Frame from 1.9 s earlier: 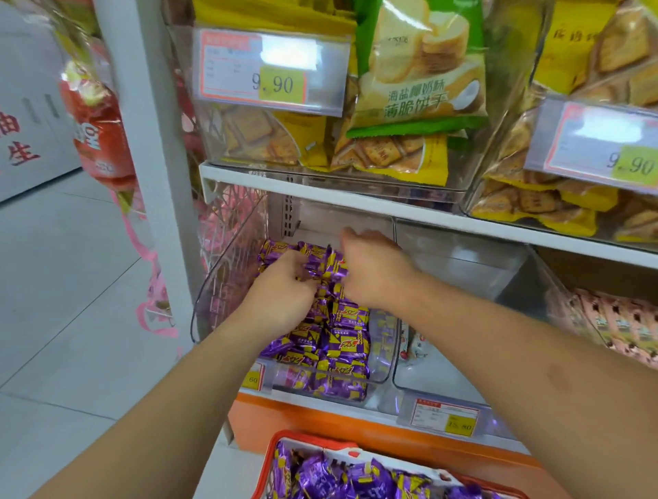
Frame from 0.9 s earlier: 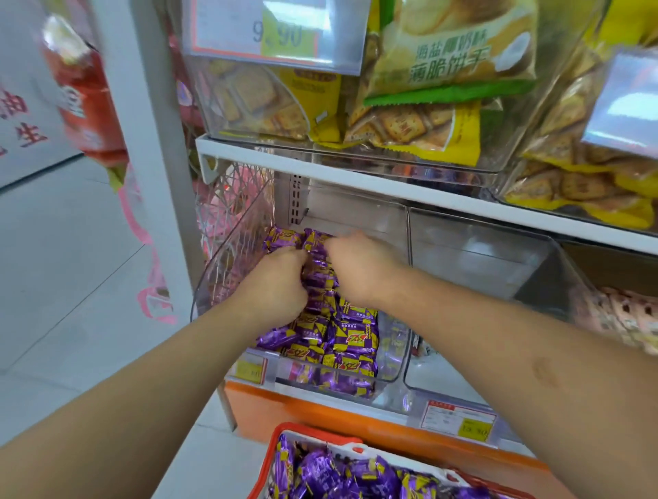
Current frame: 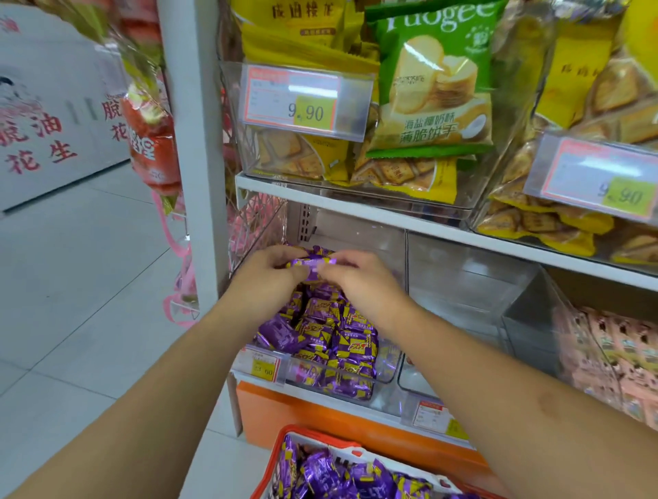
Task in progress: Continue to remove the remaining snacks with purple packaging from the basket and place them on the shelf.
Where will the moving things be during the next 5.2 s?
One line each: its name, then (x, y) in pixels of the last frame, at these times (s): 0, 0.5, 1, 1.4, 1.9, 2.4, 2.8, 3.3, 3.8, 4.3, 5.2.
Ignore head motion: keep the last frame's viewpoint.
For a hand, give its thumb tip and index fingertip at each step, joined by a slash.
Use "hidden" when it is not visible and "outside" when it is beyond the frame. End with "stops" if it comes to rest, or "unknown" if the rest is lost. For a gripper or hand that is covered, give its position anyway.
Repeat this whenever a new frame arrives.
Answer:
purple and yellow snack packet: (311, 266) (317, 260) (305, 273) (295, 269) hidden hidden hidden hidden hidden hidden (288, 274)
purple and yellow snack packet: hidden hidden hidden hidden hidden (320, 299) (315, 275) (332, 270) (324, 275) stops
left hand: (305, 267)/(309, 258) (307, 260)/(309, 269) (287, 291)/(292, 292) (290, 295)/(303, 271) (281, 297)/(296, 269) (301, 283)/(307, 280) (310, 281)/(304, 283) (283, 285)/(293, 279) (312, 304)/(321, 277) (304, 289)/(323, 274) outside
right hand: (317, 265)/(320, 267) (327, 261)/(345, 257) (316, 285)/(320, 265) (301, 271)/(296, 265) (299, 304)/(307, 309) (320, 273)/(322, 297) (330, 260)/(333, 265) (339, 287)/(346, 262) (337, 286)/(340, 282) (350, 289)/(343, 277) outside

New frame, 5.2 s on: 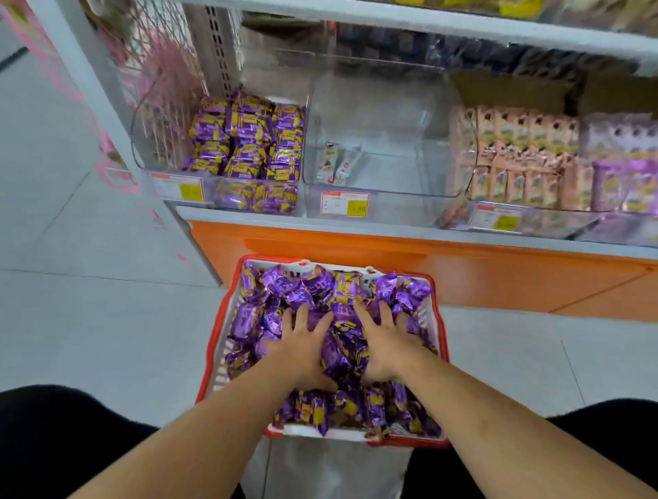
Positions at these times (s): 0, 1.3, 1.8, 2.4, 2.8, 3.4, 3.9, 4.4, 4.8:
handful of purple snack packets: hidden (312, 265) (214, 131) (224, 145) (227, 156) hidden hidden hidden hidden
handful of purple snack packets: hidden (362, 282) (310, 145) (238, 140) (248, 158) hidden hidden hidden hidden
purple and yellow snack packet: hidden hidden hidden hidden hidden (242, 104) (259, 122) (264, 124) hidden
left hand: (335, 393)/(330, 312) (328, 293)/(320, 272) (251, 159)/(229, 140) (228, 165)/(216, 152) (235, 179)/(218, 135) (222, 99)/(218, 106) (229, 115)/(244, 108) (243, 148)/(251, 130) (247, 125)/(248, 95)
right hand: (369, 382)/(358, 301) (343, 307)/(350, 276) (277, 147)/(291, 115) (241, 164)/(245, 147) (240, 132)/(247, 123) (245, 106)/(246, 90) (274, 129)/(266, 107) (282, 124)/(272, 118) (278, 140)/(273, 102)

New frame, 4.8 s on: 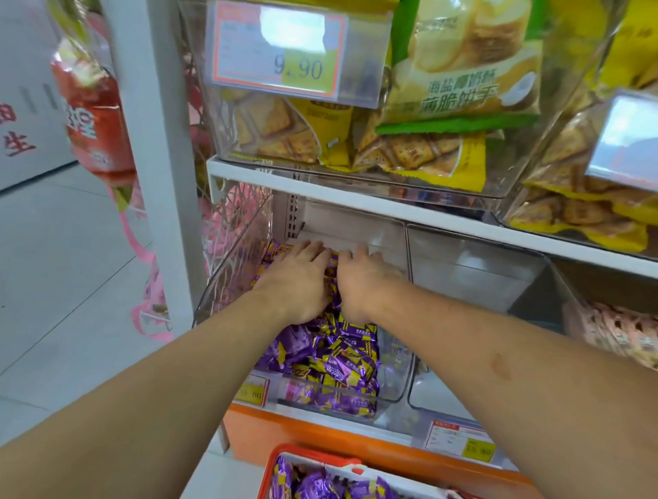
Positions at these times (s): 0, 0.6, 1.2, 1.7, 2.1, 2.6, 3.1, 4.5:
purple and yellow snack packet: hidden hidden (318, 317) (328, 266) (328, 266) (342, 296) hidden hidden
left hand: (321, 286)/(324, 250) (333, 281)/(323, 255) (294, 335)/(305, 328) (334, 282)/(319, 285) (331, 277)/(335, 284) (318, 330)/(328, 330) (302, 312)/(309, 282) (303, 307)/(298, 294)
right hand: (354, 308)/(352, 263) (358, 303)/(356, 261) (359, 352)/(356, 340) (310, 295)/(339, 255) (309, 290)/(337, 254) (357, 333)/(348, 293) (339, 328)/(340, 292) (333, 316)/(318, 294)

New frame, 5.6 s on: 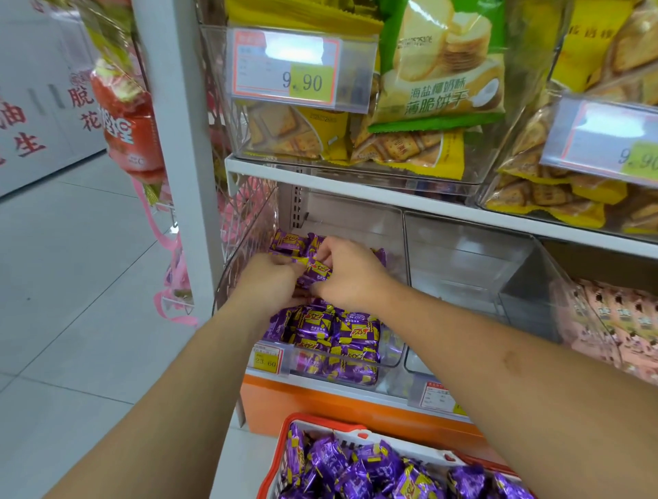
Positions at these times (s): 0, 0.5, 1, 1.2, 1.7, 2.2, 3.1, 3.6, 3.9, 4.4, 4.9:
purple and yellow snack packet: (313, 273) (318, 293) (314, 290) (316, 292) hidden hidden hidden hidden hidden hidden hidden
purple and yellow snack packet: hidden hidden hidden hidden (308, 293) (305, 277) (290, 268) hidden hidden hidden hidden
left hand: (301, 269)/(300, 269) (295, 294)/(310, 296) (293, 315)/(291, 302) (276, 322)/(280, 303) (303, 271)/(316, 275) (285, 273)/(300, 249) (280, 290)/(287, 270) (291, 292)/(293, 281) (293, 301)/(286, 294) (297, 308)/(288, 269) (292, 300)/(304, 295)
right hand: (312, 290)/(319, 259) (335, 308)/(335, 298) (335, 299)/(334, 281) (346, 304)/(340, 292) (325, 285)/(313, 263) (341, 276)/(334, 268) (295, 291)/(297, 277) (305, 304)/(318, 257) (309, 307)/(318, 269) (316, 306)/(316, 259) (345, 309)/(330, 303)

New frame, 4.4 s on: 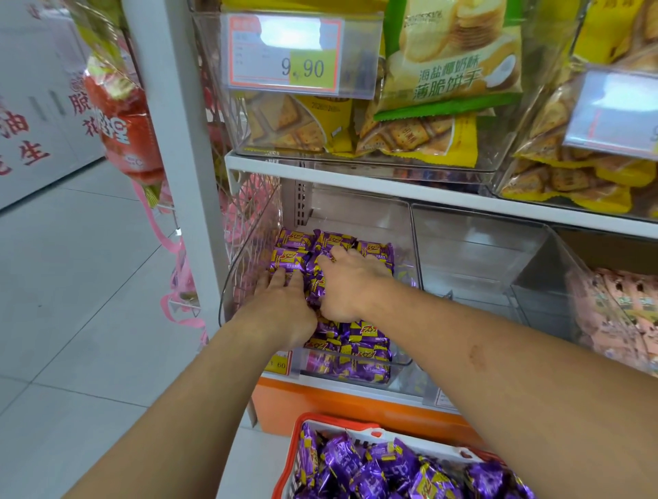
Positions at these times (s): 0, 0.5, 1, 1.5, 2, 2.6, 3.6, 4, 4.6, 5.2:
handful of purple snack packets: hidden hidden hidden outside outside outside outside (360, 320) (318, 228) (321, 246)
handful of purple snack packets: hidden hidden hidden (494, 492) (477, 491) outside outside (505, 415) (345, 227) (347, 243)
left hand: (305, 307)/(295, 267) (300, 300)/(312, 294) outside outside/(444, 459) outside/(456, 484) outside outside/(453, 475) (373, 353)/(373, 287) (321, 242)/(316, 218) (320, 273)/(322, 211)
right hand: (325, 304)/(323, 256) (354, 307)/(339, 301) outside outside/(512, 476) outside/(486, 478) outside/(467, 485) outside/(456, 484) (497, 477)/(488, 412) (347, 248)/(351, 227) (342, 272)/(324, 217)

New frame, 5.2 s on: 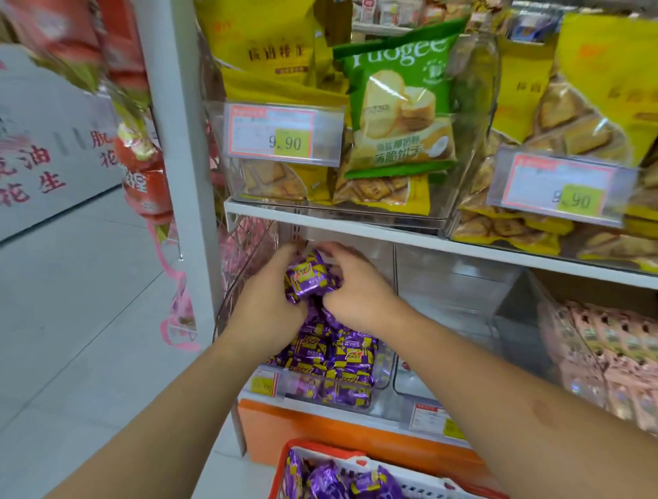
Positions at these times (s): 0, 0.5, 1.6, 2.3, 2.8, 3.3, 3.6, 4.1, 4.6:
purple and yellow snack packet: hidden hidden hidden hidden hidden (303, 286) (308, 289) (323, 288) (322, 314)
left hand: (305, 301)/(308, 245) (266, 331)/(286, 295) (284, 290)/(290, 314) (290, 330)/(274, 344) (291, 325)/(302, 294) (299, 292)/(299, 282) (283, 284)/(290, 275) (317, 309)/(310, 297) (307, 352)/(317, 338)
right hand: (325, 300)/(311, 250) (279, 345)/(295, 334) (326, 285)/(314, 269) (308, 353)/(312, 320) (320, 350)/(315, 321) (343, 326)/(333, 292) (335, 322)/(329, 273) (333, 282)/(348, 290) (353, 364)/(340, 341)

